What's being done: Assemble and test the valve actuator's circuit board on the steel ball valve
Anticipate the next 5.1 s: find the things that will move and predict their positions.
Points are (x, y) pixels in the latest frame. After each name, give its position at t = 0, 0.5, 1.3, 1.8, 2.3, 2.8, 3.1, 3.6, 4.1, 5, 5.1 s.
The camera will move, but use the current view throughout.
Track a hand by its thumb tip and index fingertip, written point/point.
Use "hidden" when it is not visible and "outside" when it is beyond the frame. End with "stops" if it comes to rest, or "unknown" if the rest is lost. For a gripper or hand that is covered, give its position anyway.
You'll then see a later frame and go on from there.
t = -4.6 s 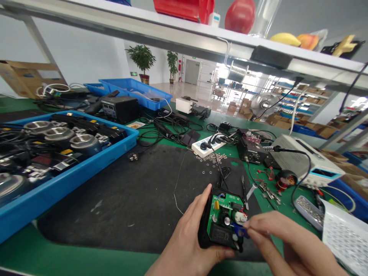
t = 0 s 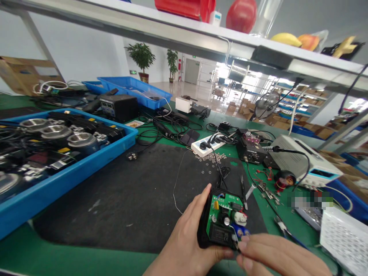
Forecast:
black valve actuator with green circuit board: (223, 220) (222, 220) (223, 221) (222, 221) (222, 220) (222, 220) (223, 221) (222, 221) (222, 220) (223, 207) (224, 207)
thin metal hex key: hidden hidden (236, 202) (233, 202) (238, 200) (240, 203) (240, 205) (239, 206) (239, 204) (237, 189) (237, 189)
left hand: (223, 246)/(209, 187) (229, 253)/(209, 188) (225, 254)/(208, 189) (229, 254)/(207, 190) (226, 254)/(207, 189) (225, 253)/(207, 189) (226, 255)/(208, 189) (228, 253)/(208, 188) (226, 251)/(209, 187) (229, 232)/(210, 180) (229, 232)/(210, 180)

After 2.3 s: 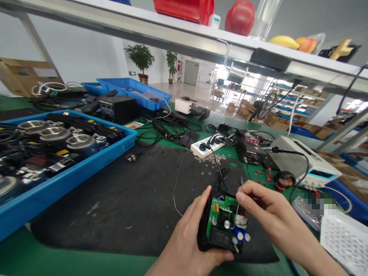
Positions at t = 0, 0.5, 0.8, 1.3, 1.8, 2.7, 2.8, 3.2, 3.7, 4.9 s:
black valve actuator with green circuit board: (222, 222) (222, 222) (223, 223) (222, 223) (222, 222) (224, 209) (224, 209) (224, 204) stops
thin metal hex key: (239, 202) (240, 205) (240, 206) (240, 208) (240, 206) (237, 190) (237, 190) (241, 187) (243, 207) (245, 234)
left hand: (227, 256)/(208, 191) (226, 256)/(207, 191) (227, 258)/(208, 190) (228, 256)/(208, 190) (227, 254)/(209, 189) (230, 234)/(210, 181) (229, 234)/(210, 181) (231, 227)/(211, 177) stops
right hand: (238, 194)/(242, 209) (240, 195)/(245, 212) (241, 197)/(245, 213) (240, 194)/(245, 210) (240, 193)/(245, 208) (235, 180)/(232, 184) (235, 180)/(231, 182) (242, 184)/(240, 183) (253, 210)/(246, 210) (260, 240)/(242, 232)

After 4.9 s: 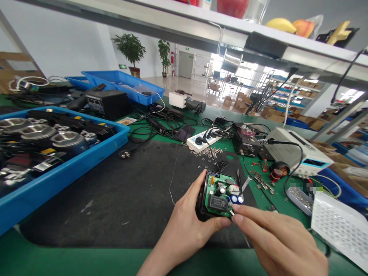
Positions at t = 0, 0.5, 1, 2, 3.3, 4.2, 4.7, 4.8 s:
black valve actuator with green circuit board: (219, 195) (219, 196) (219, 197) (218, 203) (218, 207) (218, 203) stops
thin metal hex key: (239, 223) (241, 226) (239, 229) (238, 202) (228, 190) (231, 185) stops
left hand: (228, 217)/(205, 169) (228, 219)/(205, 170) (229, 221)/(205, 171) (226, 227)/(205, 174) (224, 235)/(204, 178) (228, 229)/(204, 175) stops
right hand: (254, 228)/(236, 221) (256, 231)/(237, 224) (253, 236)/(237, 226) (242, 198)/(241, 196) (224, 173)/(234, 184) (228, 168)/(231, 178) (227, 177)/(226, 176) (228, 177)/(227, 177)

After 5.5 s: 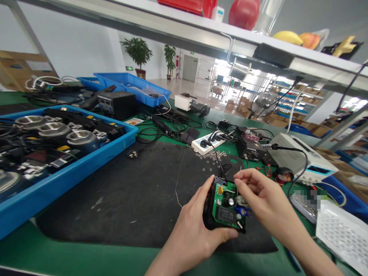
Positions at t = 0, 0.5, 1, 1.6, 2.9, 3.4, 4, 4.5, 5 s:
black valve actuator with green circuit board: (225, 205) (226, 205) (226, 205) (226, 205) (228, 193) (228, 194) (228, 196) stops
thin metal hex key: (238, 186) (247, 193) (252, 204) (248, 192) (236, 176) (236, 177) (237, 177) (243, 181) (248, 190)
left hand: (235, 232)/(212, 177) (233, 231)/(212, 176) (234, 232)/(212, 177) (234, 233)/(213, 178) (236, 207)/(216, 170) (236, 210)/(215, 172) (235, 212)/(215, 172) (235, 214)/(215, 172) (236, 216)/(215, 172)
right hand: (236, 180)/(235, 181) (247, 195)/(246, 194) (252, 204)/(250, 204) (250, 187)/(248, 193) (234, 166)/(238, 174) (233, 169)/(235, 177) (233, 168)/(232, 170) (243, 180)/(242, 178) (250, 192)/(248, 192)

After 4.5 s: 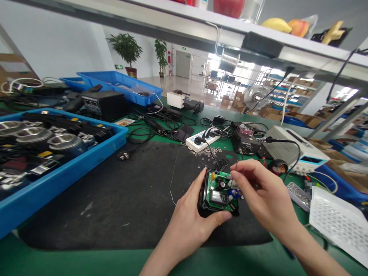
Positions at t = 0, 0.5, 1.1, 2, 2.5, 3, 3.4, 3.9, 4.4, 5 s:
thin metal hex key: (233, 176) (239, 186) (242, 202) (241, 192) (239, 210) (233, 209) (238, 209) (241, 211) (241, 220) (242, 208)
right hand: (234, 175)/(233, 173) (241, 187)/(238, 187) (259, 205)/(240, 202) (245, 195)/(242, 193) (248, 211)/(238, 210) (244, 223)/(235, 222) (247, 216)/(237, 213) (248, 212)/(236, 207) (250, 220)/(236, 214) (247, 210)/(237, 207)

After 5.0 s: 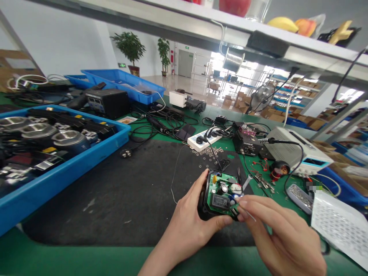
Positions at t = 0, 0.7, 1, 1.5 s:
black valve actuator with green circuit board: (220, 196) (219, 198) (219, 202) (219, 208)
thin metal hex key: (244, 209) (239, 177) (239, 185) (236, 188)
left hand: (230, 217)/(207, 170) (228, 220)/(207, 171) (227, 226)/(206, 175) (225, 235)/(205, 179)
right hand: (250, 211)/(239, 207) (239, 178)/(236, 184) (238, 183)/(242, 195) (235, 182)/(240, 199)

